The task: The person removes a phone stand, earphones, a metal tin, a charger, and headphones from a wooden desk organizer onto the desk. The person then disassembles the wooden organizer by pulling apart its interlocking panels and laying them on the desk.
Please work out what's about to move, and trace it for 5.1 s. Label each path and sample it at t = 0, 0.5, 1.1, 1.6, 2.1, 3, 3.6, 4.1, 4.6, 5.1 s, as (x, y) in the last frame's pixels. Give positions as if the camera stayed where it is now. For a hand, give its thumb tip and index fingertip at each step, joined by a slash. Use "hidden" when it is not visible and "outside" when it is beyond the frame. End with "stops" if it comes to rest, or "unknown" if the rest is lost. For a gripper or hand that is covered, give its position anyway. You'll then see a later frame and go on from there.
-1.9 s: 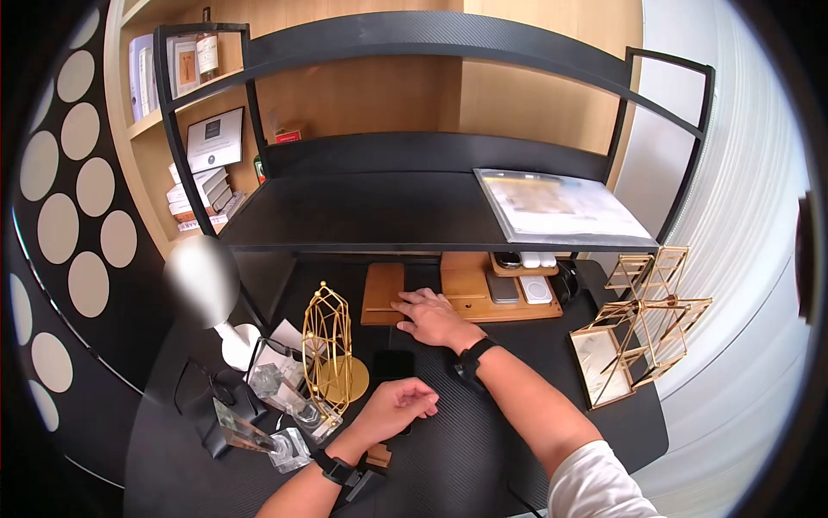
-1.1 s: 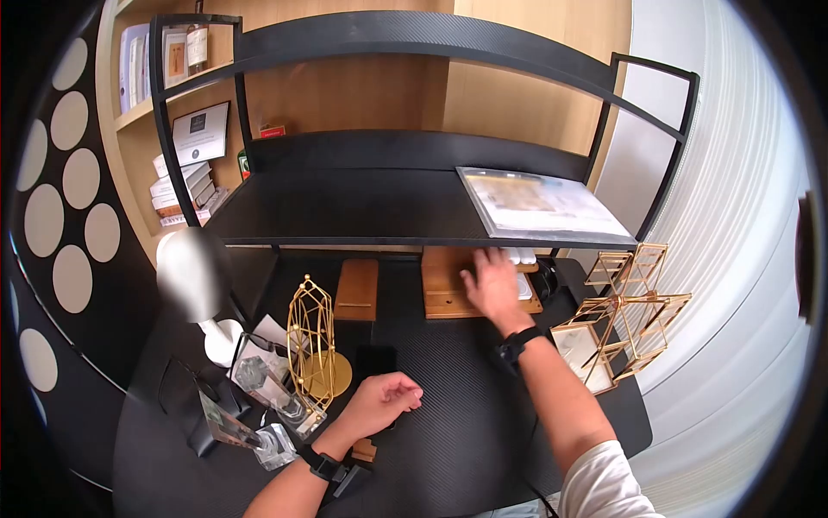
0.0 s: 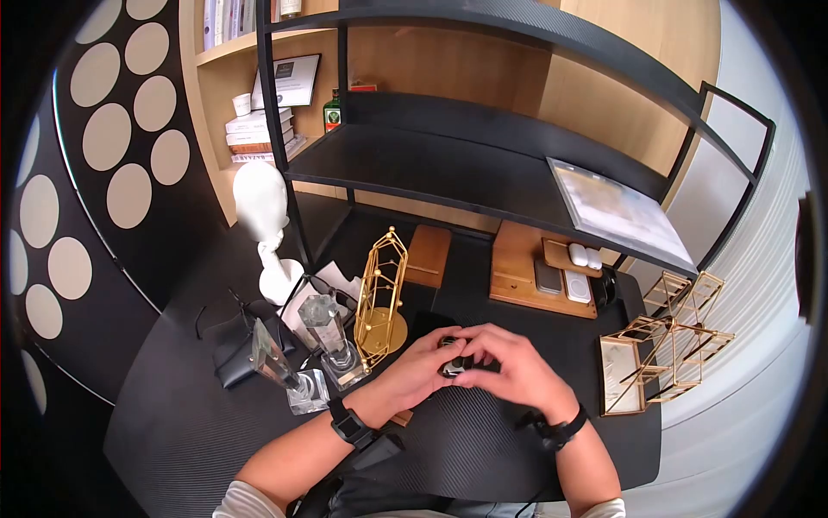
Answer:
small black and silver case: (453, 361) (466, 357) (471, 371) (469, 365) (473, 357) (474, 355) (475, 353) (476, 352) (471, 349) (469, 350)
white earbud case: (578, 254) (578, 254) (578, 254) (578, 254) (578, 254) (564, 259) (480, 339) (496, 379) (482, 374) (482, 374)
left hand: (461, 343)/(468, 330) (466, 368)/(462, 340) (466, 385)/(470, 357) (466, 381)/(456, 357) (464, 394)/(466, 370) (471, 383)/(475, 347) (465, 350)/(469, 348) (467, 350)/(456, 309) (468, 358)/(466, 335) (467, 361)/(466, 340)
right hand: (469, 361)/(470, 347) (479, 350)/(478, 341) (475, 342)/(486, 331) (466, 388)/(469, 359) (480, 361)/(482, 350) (571, 274)/(567, 257) (487, 343)/(483, 323) (496, 388)/(498, 377) (482, 382)/(492, 369) (573, 275)/(591, 251)

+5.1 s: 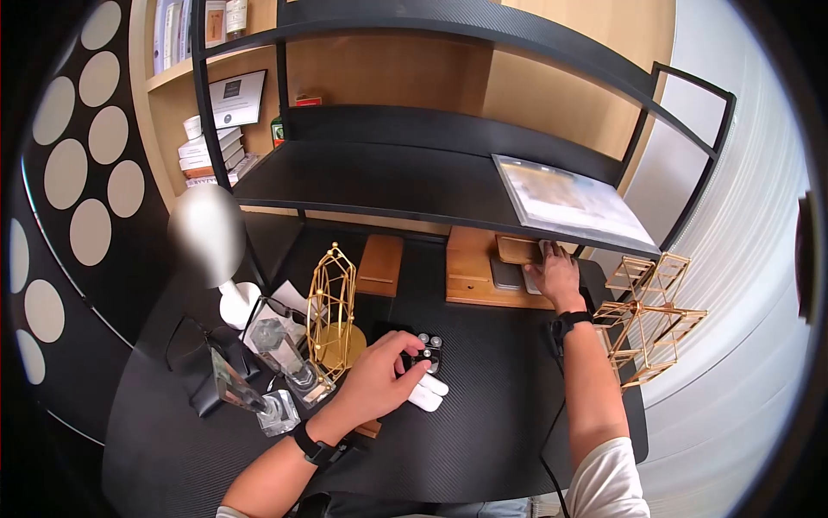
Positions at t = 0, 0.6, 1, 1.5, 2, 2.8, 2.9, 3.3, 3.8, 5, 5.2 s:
white earbud case: (549, 249) (436, 354) (421, 353) (427, 350) (432, 361) (417, 444) (417, 441) (415, 442) (408, 436) stops
white earbud: hidden hidden hidden (436, 342) (433, 350) (426, 416) (423, 417) (423, 412) (414, 413) stops
small wooden tray: (524, 251) (524, 251) (524, 251) (524, 251) (524, 251) (524, 251) (524, 251) (524, 251) (524, 251) (486, 247) (426, 268)
left hand: (425, 368)/(422, 347) (432, 371)/(426, 340) (425, 360)/(414, 347) (426, 358)/(424, 346) (429, 370)/(427, 357) (402, 449)/(398, 432) (402, 447)/(398, 428) (398, 443)/(391, 422) (394, 440)/(387, 419) (432, 403)/(417, 393) (433, 403)/(420, 392)
right hand: (531, 268)/(548, 241) (440, 354)/(431, 323) (432, 359)/(429, 344) (455, 338)/(441, 316) (451, 362)/(431, 345) (436, 414)/(430, 407) (431, 415)/(427, 409) (427, 410)/(421, 402) (444, 391)/(426, 376) (504, 270)/(503, 254) (438, 288)/(437, 270)

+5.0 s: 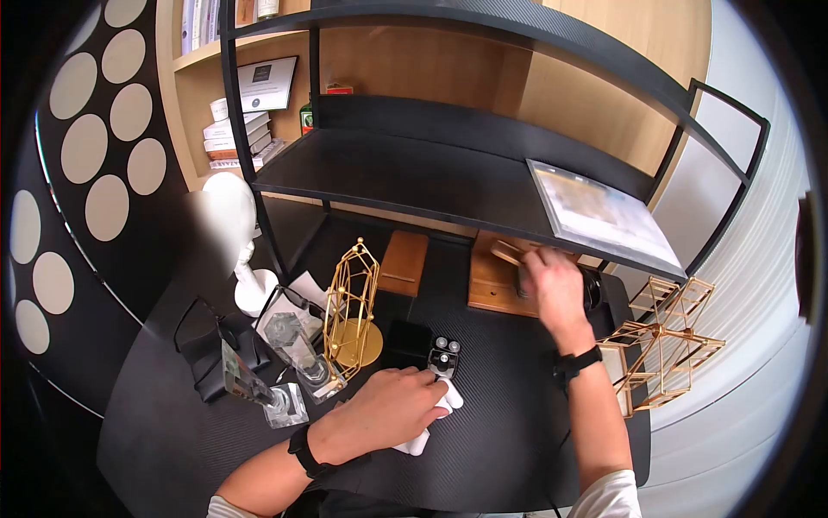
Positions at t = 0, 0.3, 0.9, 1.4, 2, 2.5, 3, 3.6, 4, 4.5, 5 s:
small wooden tray: (515, 255) (451, 272) (444, 295) stops
metal tin base: (530, 283) (530, 283) (530, 283) (524, 279) (465, 362) (478, 385) (474, 404) (493, 422) (488, 418) (470, 447) (462, 443)
metal tin lid: (530, 281) (530, 281) (530, 281) (524, 276) (467, 356) (506, 334) (480, 371) stops
metal ring-shaped tool: hidden hidden hidden hidden hidden (472, 383) (469, 404) (477, 410) (478, 408) (477, 412) (470, 407)
left hand: (444, 411)/(431, 400) (446, 411)/(434, 399) (445, 414)/(432, 399) (449, 409)/(437, 395) (454, 378)/(452, 340) (460, 411)/(468, 350) (461, 430)/(456, 392) (462, 436)/(474, 392) (460, 431)/(476, 385) (451, 472)/(458, 455) (444, 459)/(440, 451)
right hand: (530, 280)/(531, 263) (461, 292)/(462, 274) (436, 281)/(444, 263) (515, 287)/(530, 270) (470, 386)/(460, 349) (512, 317)/(511, 325) (496, 359)/(507, 364) (486, 421)/(482, 411) (492, 424)/(490, 410) (485, 420)/(486, 410) (533, 328)/(538, 316)

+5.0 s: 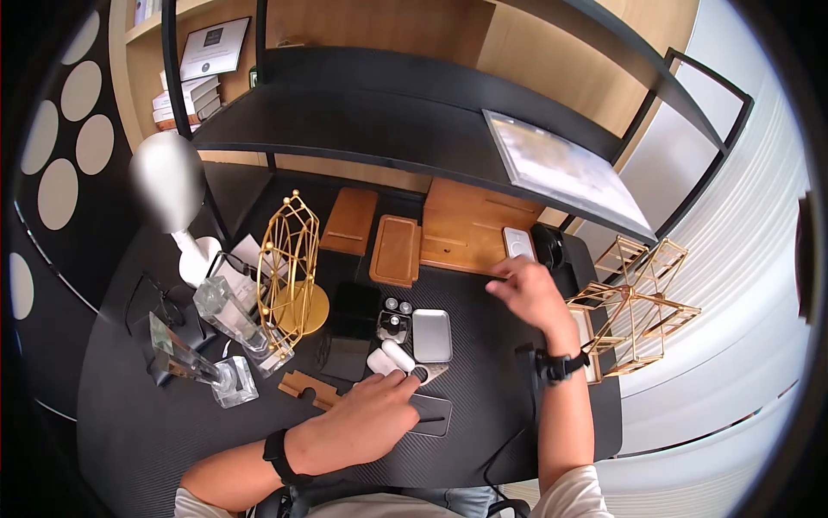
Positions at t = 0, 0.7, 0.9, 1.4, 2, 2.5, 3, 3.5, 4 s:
white magnetic charger: (519, 245) (487, 266) (479, 326) (481, 365) (470, 377) stops
gold ferris wheel ornament: (629, 307) (629, 307) (629, 307) (629, 307) (629, 307) (629, 307) (633, 319) (643, 335) (641, 335)
left hand: (402, 433)/(397, 424) (392, 368)/(390, 362) (393, 369)/(391, 360) (415, 432)/(409, 412) (419, 427)/(416, 409) stops
right hand: (491, 288)/(496, 274) (490, 291)/(505, 269) (484, 353)/(495, 322) (468, 394)/(487, 341) (494, 395)/(508, 346) (626, 355)/(641, 343) (645, 362)/(648, 365) (620, 370)/(624, 387) (609, 345)/(613, 358)

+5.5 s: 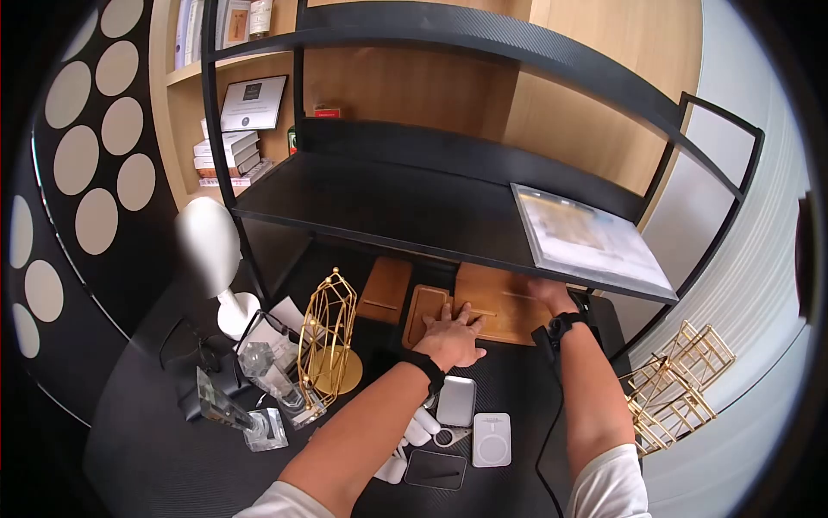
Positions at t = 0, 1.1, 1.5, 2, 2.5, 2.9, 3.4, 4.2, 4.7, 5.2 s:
large wooden back panel: hidden hidden hidden (506, 281) (498, 295) (482, 312) (483, 318) (487, 329) stops
black headphones: (580, 315) (580, 315) (580, 315) (580, 315) (580, 315) (580, 315) (580, 315) (551, 337) (515, 448) (549, 458)

